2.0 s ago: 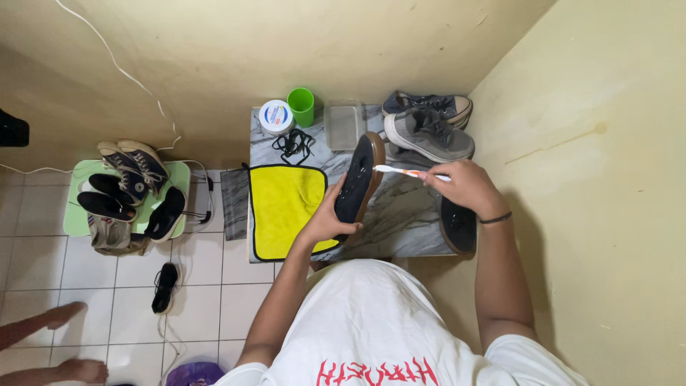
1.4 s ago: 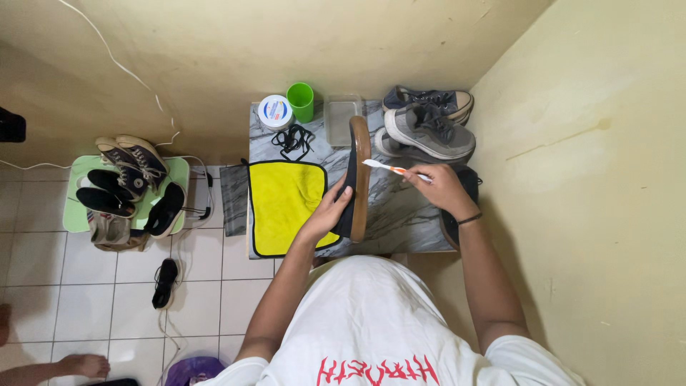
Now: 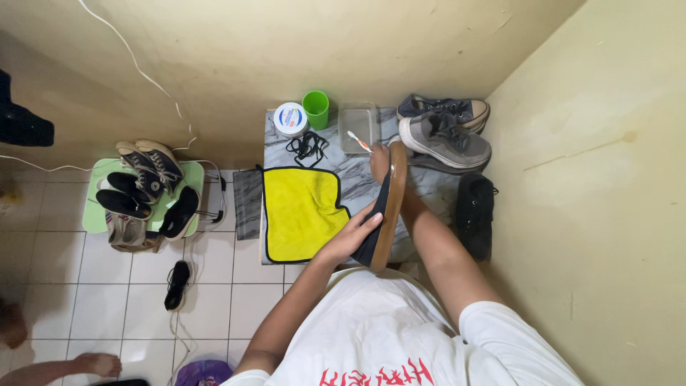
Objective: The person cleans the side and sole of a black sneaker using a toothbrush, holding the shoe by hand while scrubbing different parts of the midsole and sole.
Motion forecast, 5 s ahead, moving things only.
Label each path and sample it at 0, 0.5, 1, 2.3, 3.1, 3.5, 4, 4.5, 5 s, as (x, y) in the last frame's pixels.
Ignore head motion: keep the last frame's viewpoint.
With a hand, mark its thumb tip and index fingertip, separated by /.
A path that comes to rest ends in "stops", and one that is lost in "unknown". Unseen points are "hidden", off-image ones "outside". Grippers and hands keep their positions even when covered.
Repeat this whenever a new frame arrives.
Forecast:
black sneaker with brown gum sole: (387, 206) (376, 192) (372, 185) (361, 184) (361, 184) (362, 182) (360, 168) (358, 164) (363, 167)
white and orange toothbrush: (363, 145) (371, 144) (364, 147) (397, 204) (402, 194) (400, 182) (399, 193) (404, 205) (404, 200)
left hand: (380, 215)/(381, 197) (369, 200)/(367, 188) (369, 191)/(365, 180) (356, 181)/(363, 184) (358, 178)/(362, 177) (360, 174)/(363, 176) (355, 161)/(358, 164) (360, 161)/(364, 165) (368, 161)/(362, 164)
right hand: (368, 155)/(370, 150) (383, 169)/(377, 165) (378, 173)/(376, 172) (410, 205)/(405, 202) (414, 195)/(408, 191) (411, 184)/(405, 179) (410, 194)/(404, 189) (417, 206)/(410, 200) (414, 198)/(406, 192)

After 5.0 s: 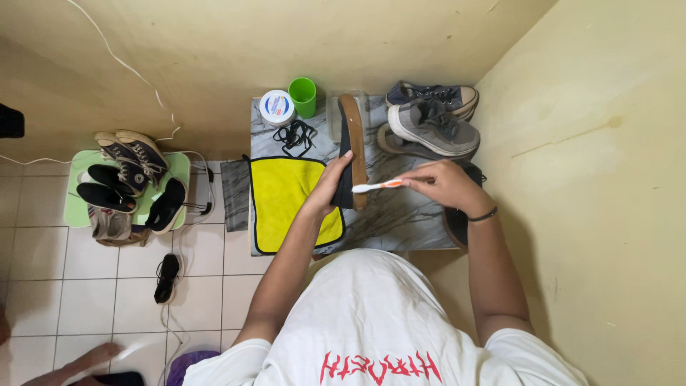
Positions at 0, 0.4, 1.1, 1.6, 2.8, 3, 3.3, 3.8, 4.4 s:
black sneaker with brown gum sole: (352, 152) (357, 156) (363, 168) (356, 159) (348, 148) (345, 146) (351, 159) (378, 168) (365, 177)
white and orange toothbrush: (393, 184) (399, 156) (394, 159) (396, 179) (397, 190) (404, 164) (409, 163) (433, 145) (406, 165)
left hand: (356, 146)/(351, 149) (361, 156)/(360, 154) (361, 177)/(355, 158) (354, 155)/(357, 154) (352, 137)/(360, 144) (353, 144)/(353, 143) (353, 155)/(366, 147) (370, 226)/(374, 196) (383, 200)/(363, 152)
right hand: (403, 182)/(396, 177) (410, 159)/(402, 154) (407, 158)/(400, 154) (408, 178)/(400, 172) (409, 186)/(403, 184) (418, 167)/(411, 165) (383, 190)/(400, 186) (376, 176)/(413, 163) (426, 168)/(417, 187)

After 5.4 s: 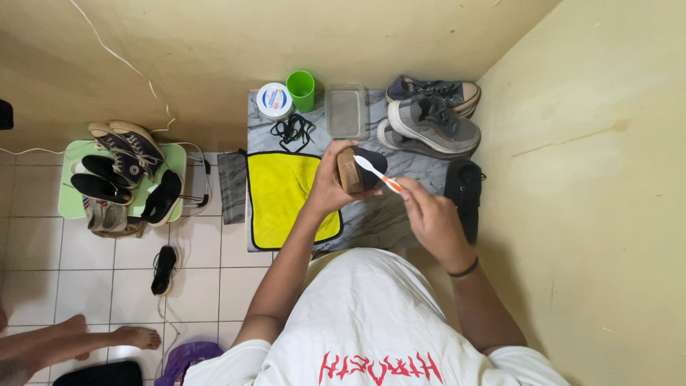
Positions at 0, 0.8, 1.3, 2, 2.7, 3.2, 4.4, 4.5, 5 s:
black sneaker with brown gum sole: (360, 170) (363, 169) (362, 172) (358, 176) (364, 170) (361, 172) (331, 197) (333, 194) (356, 172)
white and orange toothbrush: (391, 184) (386, 194) (391, 187) (405, 195) (395, 184) (415, 162) (382, 157) (381, 160) (402, 165)
left hand: (381, 193)/(356, 144) (377, 194)/(361, 144) (378, 195)/(361, 147) (370, 197)/(365, 155) (377, 197)/(361, 138) (365, 200)/(365, 145) (313, 160)/(368, 156) (315, 157)/(366, 153) (382, 183)/(369, 135)
right hand: (406, 194)/(392, 181) (406, 198)/(380, 185) (416, 195)/(387, 179) (424, 201)/(401, 190) (408, 187)/(389, 176) (425, 175)/(411, 164) (389, 160)/(373, 151) (390, 168)/(378, 158) (411, 171)/(400, 160)

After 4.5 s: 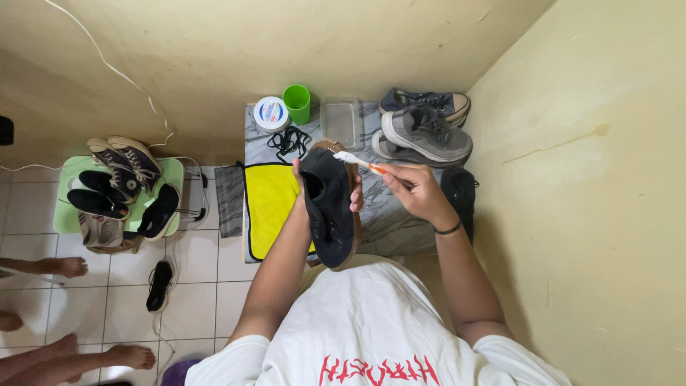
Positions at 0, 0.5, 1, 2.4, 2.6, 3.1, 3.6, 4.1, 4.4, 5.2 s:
black sneaker with brown gum sole: (329, 203) (351, 181) (370, 166) (348, 164) (349, 167) (350, 170) (359, 173) (361, 176) (360, 177) (363, 182)
white and orange toothbrush: (375, 168) (395, 173) (397, 184) (405, 205) (403, 208) (407, 205) (402, 194) (407, 200) (412, 183) (412, 184)
left hand: (311, 167)/(361, 162) (376, 191)/(363, 145) (383, 190)/(363, 141) (367, 184)/(378, 177) (362, 180)/(373, 167) (364, 179)/(375, 169) (374, 183)/(367, 158) (372, 184)/(362, 157) (370, 183)/(357, 155) (378, 199)/(361, 159)
right hand: (384, 175)/(371, 166) (404, 178)/(393, 168) (409, 187)/(406, 186) (413, 208)/(407, 207) (411, 209)/(406, 211) (416, 207)/(410, 207) (412, 198)/(404, 194) (417, 201)/(410, 198) (421, 185)/(416, 179) (426, 189)/(416, 184)

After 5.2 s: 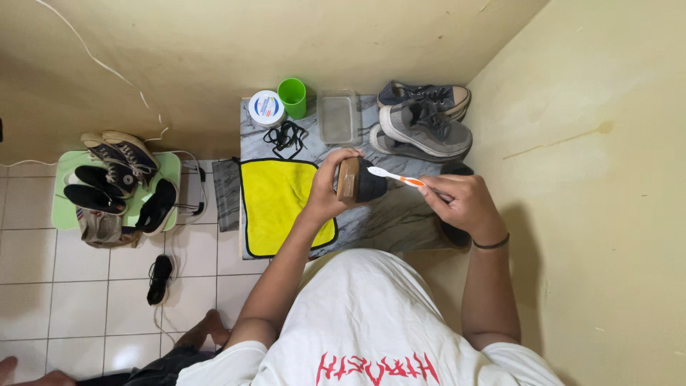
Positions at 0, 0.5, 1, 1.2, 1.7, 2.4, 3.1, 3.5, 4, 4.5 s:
white and orange toothbrush: (409, 181) (414, 184) (416, 184) (402, 196) (408, 208) (413, 178) (408, 188) (405, 174) (404, 175) (400, 177)
left hand: (374, 197)/(356, 155) (374, 195)/(352, 151) (375, 218)/(361, 166) (373, 211)/(362, 173) (362, 198)/(356, 174) (367, 193)/(355, 165) (323, 201)/(344, 147) (330, 185)/(347, 140) (324, 171)/(343, 139) (339, 187)/(349, 144)
right hand: (423, 186)/(413, 181) (427, 187)/(416, 182) (425, 188)/(418, 189) (414, 196)/(406, 197) (419, 208)/(408, 207) (429, 185)/(419, 178) (421, 192)/(410, 187) (418, 183)/(411, 175) stops

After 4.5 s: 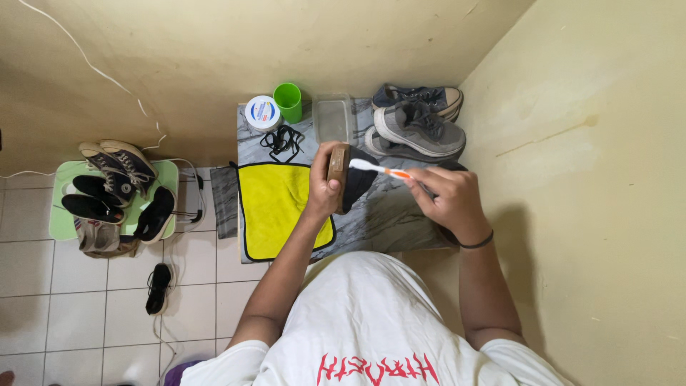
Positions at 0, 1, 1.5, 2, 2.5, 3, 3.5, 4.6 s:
black sneaker with brown gum sole: (350, 175) (352, 173) (344, 170) (345, 167) (315, 175) (304, 182) (304, 184) (325, 174)
white and orange toothbrush: (394, 174) (394, 184) (382, 183) (380, 193) (392, 145) (344, 131) (339, 131) (361, 139)
left hand: (334, 185)/(344, 144) (339, 203)/(341, 148) (328, 182)/(327, 140) (312, 153)/(330, 131) (279, 169)/(298, 146) (264, 175)/(285, 152) (263, 182)/(283, 158) (295, 175)/(308, 137)
right hand: (407, 178)/(401, 175) (407, 188)/(396, 183) (392, 193)/(389, 187) (391, 196)/(387, 191) (401, 159)/(401, 149) (352, 140)/(354, 138) (347, 140)/(347, 138) (371, 155)/(368, 148)

